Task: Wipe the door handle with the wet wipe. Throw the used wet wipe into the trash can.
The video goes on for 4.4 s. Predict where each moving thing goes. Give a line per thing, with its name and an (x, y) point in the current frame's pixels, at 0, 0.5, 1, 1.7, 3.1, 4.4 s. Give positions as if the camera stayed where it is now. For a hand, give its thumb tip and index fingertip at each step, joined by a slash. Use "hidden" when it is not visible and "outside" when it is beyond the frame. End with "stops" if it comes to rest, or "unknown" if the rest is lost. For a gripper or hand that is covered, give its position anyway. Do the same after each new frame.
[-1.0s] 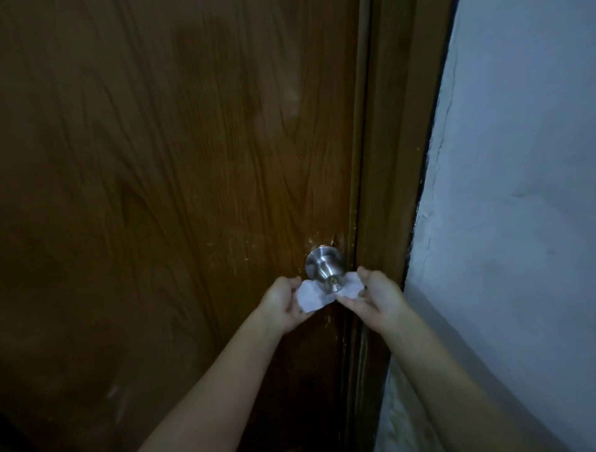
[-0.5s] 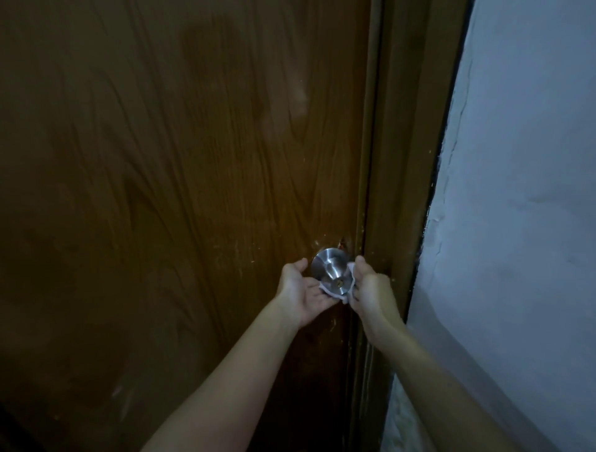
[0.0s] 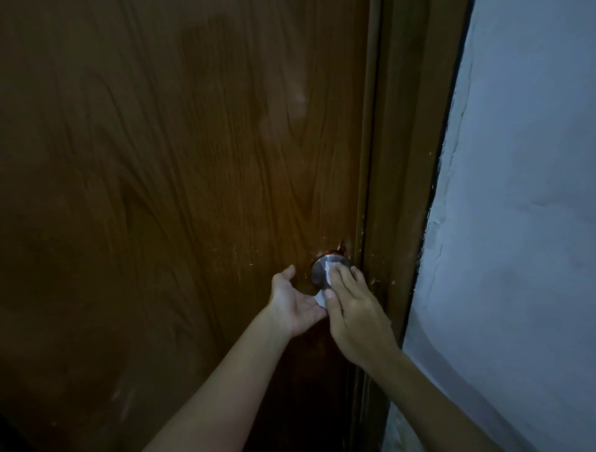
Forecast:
white wet wipe: (326, 287) (334, 289) (333, 285) (337, 312) outside outside
left hand: (299, 264)/(336, 287) (336, 263)/(340, 279) (328, 282)/(336, 285) (335, 304)/(344, 300) outside outside
right hand: (329, 290)/(328, 264) (340, 280)/(360, 242) (335, 283)/(344, 264) (346, 330)/(335, 307) outside outside

